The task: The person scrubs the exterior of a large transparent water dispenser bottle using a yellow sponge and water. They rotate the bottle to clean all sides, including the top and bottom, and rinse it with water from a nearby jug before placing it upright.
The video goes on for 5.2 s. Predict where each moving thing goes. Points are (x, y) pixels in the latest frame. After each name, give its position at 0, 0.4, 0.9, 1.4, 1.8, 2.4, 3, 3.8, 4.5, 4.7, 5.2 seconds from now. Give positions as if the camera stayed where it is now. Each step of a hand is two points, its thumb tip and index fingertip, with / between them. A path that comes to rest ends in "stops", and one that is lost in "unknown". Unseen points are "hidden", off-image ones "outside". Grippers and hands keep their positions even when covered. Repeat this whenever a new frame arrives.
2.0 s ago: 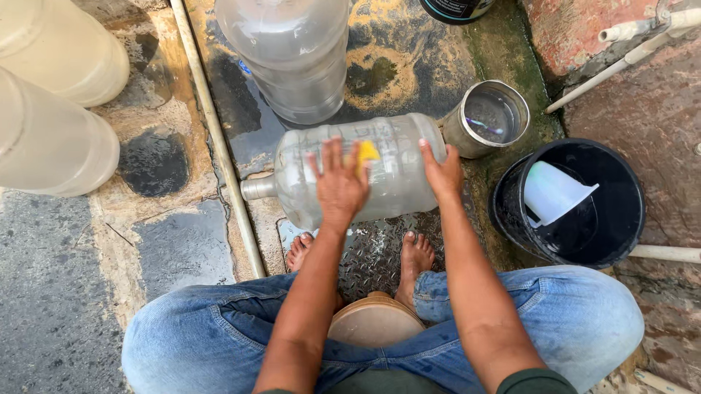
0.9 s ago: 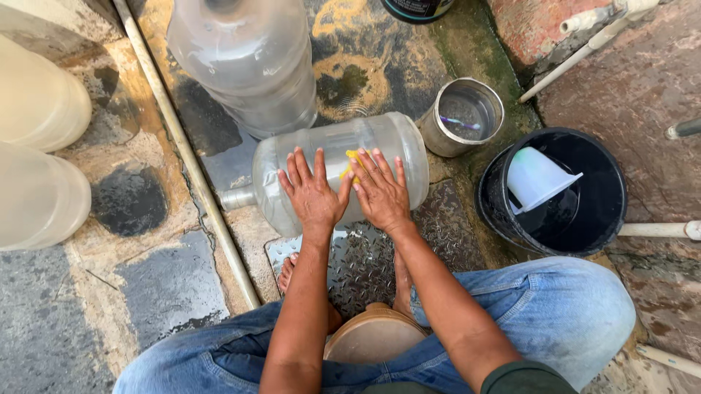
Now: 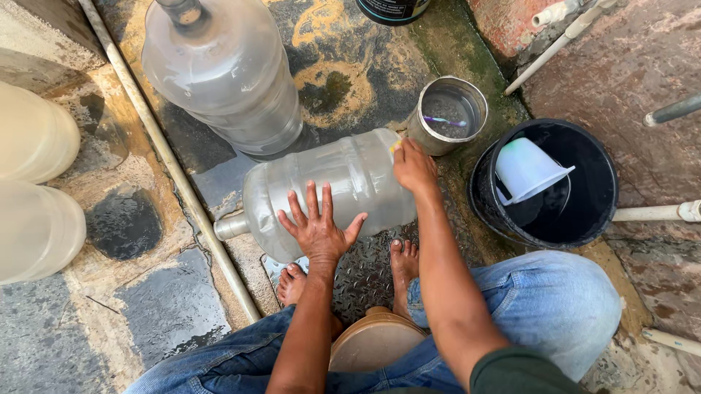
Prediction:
large transparent water bottle: (329, 195) (330, 197) (340, 178) (357, 207) (348, 200) (351, 196) (325, 193) (341, 196) (356, 216) (343, 208) (335, 202)
yellow sponge: (396, 146) (309, 196) (314, 188) (343, 186) (309, 192) (360, 168) (365, 140) (365, 161) (315, 206) (358, 171) (409, 175)
left hand: (362, 214)/(324, 183) (364, 239)/(335, 215) (353, 226)/(336, 210) (324, 219)/(295, 203) (321, 217)/(291, 204) (315, 208)/(290, 195) (306, 232)/(277, 225) outside (308, 217)/(288, 203) (293, 213)/(277, 196) (306, 227)/(278, 218)
right hand: (397, 148)/(401, 142) (311, 205)/(320, 170) (316, 208)/(323, 168) (341, 202)/(345, 172) (313, 220)/(308, 188) (350, 184)/(366, 154) (346, 156)/(367, 131) (358, 177)/(374, 148) (321, 221)/(323, 194) (358, 186)/(371, 160) (399, 180)/(414, 159)

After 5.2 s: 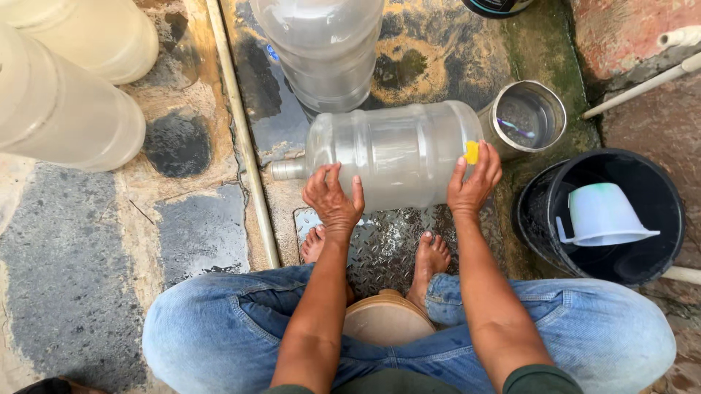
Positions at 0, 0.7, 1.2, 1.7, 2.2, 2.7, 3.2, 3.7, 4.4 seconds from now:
large transparent water bottle: (390, 156) (393, 158) (394, 138) (389, 130) (398, 161) (399, 162) (404, 165) (414, 166) (403, 158)
yellow sponge: (472, 152) (461, 123) (382, 141) (347, 148) (368, 156) (337, 163) (350, 166) (409, 143) (480, 149)
left hand: (354, 172)/(332, 154) (340, 167)/(312, 154) (342, 191)/(312, 176) (362, 178)/(328, 162) (348, 154)/(328, 136) (346, 211)/(320, 204) (350, 167)/(324, 152) (361, 211)/(333, 195) (369, 177)/(325, 155)
right hand: (461, 154)/(483, 138) (443, 138)/(469, 120) (374, 164)/(393, 131) (351, 168)/(356, 134) (370, 167)/(391, 136) (346, 180)/(361, 144) (363, 180)/(382, 147) (389, 168)/(406, 139) (468, 156)/(498, 137)

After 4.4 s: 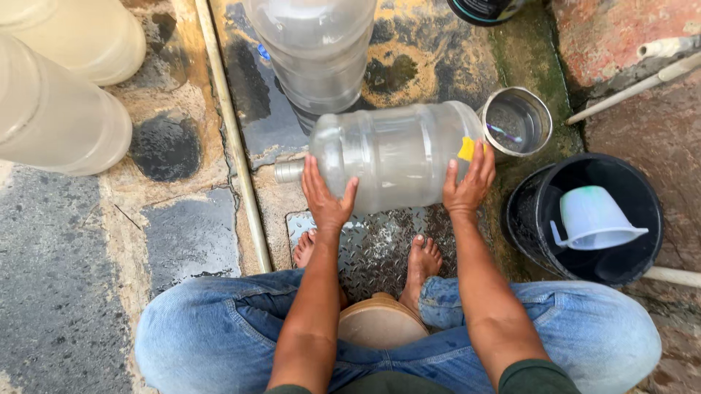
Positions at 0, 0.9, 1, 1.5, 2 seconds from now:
large transparent water bottle: (392, 158) (398, 159) (397, 163) (415, 176) (415, 166)
yellow sponge: (467, 149) (365, 142) (422, 129) (386, 165) (378, 145)
white plastic jug: (596, 219) (596, 219) (596, 219) (596, 219) (608, 209)
left hand: (358, 176)/(314, 154) (352, 215)/(318, 199) (353, 217)/(319, 201) (385, 178)/(375, 154) (420, 161)/(406, 132)
right hand: (455, 156)/(484, 137) (356, 170)/(369, 136) (409, 144)/(427, 121) (397, 166)/(396, 139) (619, 237)/(600, 222)

